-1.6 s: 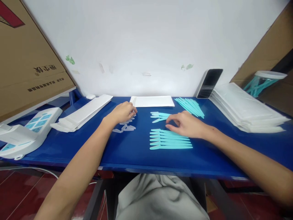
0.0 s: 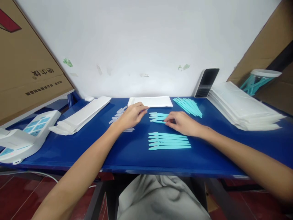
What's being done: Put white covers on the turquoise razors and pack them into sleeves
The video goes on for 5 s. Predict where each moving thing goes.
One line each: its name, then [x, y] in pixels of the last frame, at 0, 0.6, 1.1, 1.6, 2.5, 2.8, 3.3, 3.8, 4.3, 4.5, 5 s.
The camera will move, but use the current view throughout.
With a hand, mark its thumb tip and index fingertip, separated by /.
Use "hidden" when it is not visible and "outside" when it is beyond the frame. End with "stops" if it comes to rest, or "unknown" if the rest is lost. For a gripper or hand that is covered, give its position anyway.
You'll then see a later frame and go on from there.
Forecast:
turquoise razor: [171, 124] [172, 116] [172, 115] [171, 115] [169, 116] [168, 116] [168, 116] [171, 120] [173, 119] [171, 116] [166, 112]
translucent white razor cover: [146, 110] [152, 110] [154, 112] [155, 114] [158, 115] [157, 115] hidden hidden hidden hidden [155, 111]
left hand: [147, 112]/[149, 110] [153, 111]/[149, 110] [157, 114]/[155, 112] [159, 116]/[156, 115] [161, 117]/[157, 118] [160, 119]/[159, 117] [130, 106]/[128, 111] [130, 115]/[131, 114] [131, 114]/[130, 116] [132, 115]/[131, 115] [133, 113]/[132, 113]
right hand: [167, 123]/[164, 123] [168, 115]/[167, 117] [169, 114]/[169, 115] [168, 115]/[166, 117] [166, 117]/[165, 118] [165, 118]/[162, 117] [166, 117]/[163, 116] [160, 125]/[171, 124] [161, 124]/[176, 126] [163, 119]/[172, 120] [168, 112]/[160, 109]

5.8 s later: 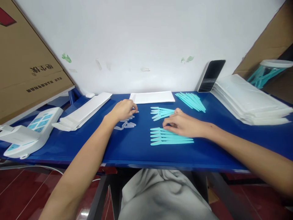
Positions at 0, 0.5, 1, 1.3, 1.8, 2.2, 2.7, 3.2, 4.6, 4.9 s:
turquoise razor: [169, 131] [170, 125] [175, 126] [176, 125] [173, 113] [173, 109] [177, 113] [175, 116] [173, 117] [173, 118]
translucent white razor cover: [136, 111] [149, 112] [150, 109] [150, 107] [151, 104] [154, 107] [156, 118] stops
left hand: [137, 111]/[136, 112] [148, 112]/[148, 113] [150, 117]/[158, 120] [148, 113]/[156, 114] [148, 105]/[151, 103] [154, 107]/[153, 107] [156, 117]/[156, 119] [154, 119]/[155, 121] stops
right hand: [165, 127]/[166, 132] [166, 126]/[170, 128] [170, 127]/[176, 128] [171, 124]/[176, 126] [171, 114]/[169, 116] [171, 110]/[171, 113] [174, 114]/[177, 117] [172, 116]/[175, 119] [171, 116]/[176, 120] [168, 117]/[172, 121]

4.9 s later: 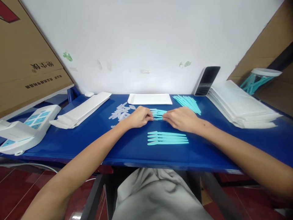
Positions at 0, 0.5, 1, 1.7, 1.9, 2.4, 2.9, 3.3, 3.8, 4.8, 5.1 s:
turquoise razor: [169, 119] [165, 119] [165, 118] [165, 113] hidden hidden hidden hidden hidden hidden hidden
turquoise razor: [167, 134] [167, 134] [167, 134] [167, 134] [167, 134] [167, 131] [168, 126] [169, 121] [170, 120] stops
translucent white razor cover: hidden hidden hidden hidden hidden [133, 108] [140, 112] [143, 115] [152, 120] stops
left hand: [151, 118]/[153, 121] [151, 118]/[153, 121] [154, 118]/[155, 118] [134, 107]/[134, 106] [134, 108]/[133, 106] [134, 109]/[133, 109] [137, 112]/[140, 113] [141, 116]/[144, 116] [152, 122]/[149, 123] [153, 120]/[153, 122] [152, 120]/[153, 122]
right hand: [165, 118]/[169, 122] [159, 119]/[163, 122] [162, 117]/[163, 119] [165, 113]/[160, 112] [161, 126]/[163, 127] [162, 130]/[165, 131] [165, 126]/[163, 128] [165, 122]/[162, 121] [166, 118]/[164, 120] [167, 118]/[169, 122] [167, 119]/[169, 123]

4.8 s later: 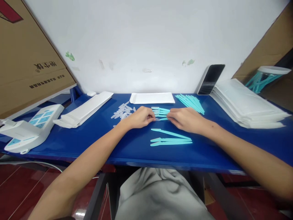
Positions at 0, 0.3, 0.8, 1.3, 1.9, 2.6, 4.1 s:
turquoise razor: [172, 134] [172, 134] [172, 134] [172, 134] [172, 134] [172, 134] [171, 123]
translucent white razor cover: [157, 120] [156, 120] [157, 119] [157, 119] [157, 119] [156, 112] hidden
left hand: [155, 119]/[155, 122] [155, 119]/[155, 122] [155, 119]/[156, 122] [155, 119]/[156, 122] [155, 119]/[155, 122] [154, 114]/[152, 114] [140, 111]/[136, 111]
right hand: [170, 118]/[172, 122] [170, 119]/[172, 123] [170, 119]/[172, 123] [169, 120]/[170, 123] [162, 120]/[162, 123] [164, 118]/[164, 121] [169, 122]/[171, 124]

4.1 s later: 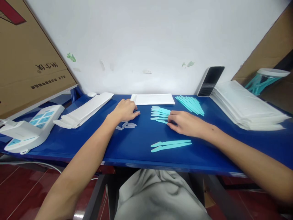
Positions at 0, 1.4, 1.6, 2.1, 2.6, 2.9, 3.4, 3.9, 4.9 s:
turquoise razor: [171, 124] [172, 119] [172, 120] [173, 119] [173, 120] [171, 120] [169, 122] [167, 110] hidden
translucent white razor cover: hidden [155, 121] [156, 121] [157, 122] [157, 122] [158, 121] [158, 122] [156, 108] hidden
left hand: [140, 113]/[136, 112] [152, 122]/[154, 124] [153, 122]/[154, 124] [154, 122]/[154, 125] [155, 121]/[156, 125] [155, 121]/[156, 125] [155, 121]/[155, 125] [144, 106]/[143, 107] [146, 115]/[152, 113]
right hand: [169, 123]/[170, 126] [173, 119]/[171, 122] [172, 120]/[171, 122] [172, 120]/[171, 122] [172, 120]/[174, 123] [171, 120]/[173, 124] [166, 123]/[165, 125] [173, 115]/[162, 110] [169, 143]/[168, 144]

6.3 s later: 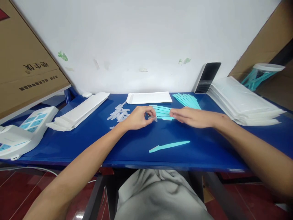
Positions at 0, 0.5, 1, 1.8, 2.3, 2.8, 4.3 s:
turquoise razor: [176, 118] [173, 118] [171, 119] [170, 118] [170, 118] [169, 119] [164, 107]
left hand: [155, 119]/[156, 118] [155, 121]/[155, 122] [156, 122]/[155, 123] [153, 120]/[154, 123] [152, 120]/[154, 123] [152, 120]/[154, 123] [134, 101]/[134, 102]
right hand: [173, 117]/[175, 121] [171, 118]/[170, 119] [171, 119]/[173, 122] [171, 118]/[173, 122] [170, 118]/[173, 122] [168, 119]/[171, 123] [169, 109]/[161, 105]

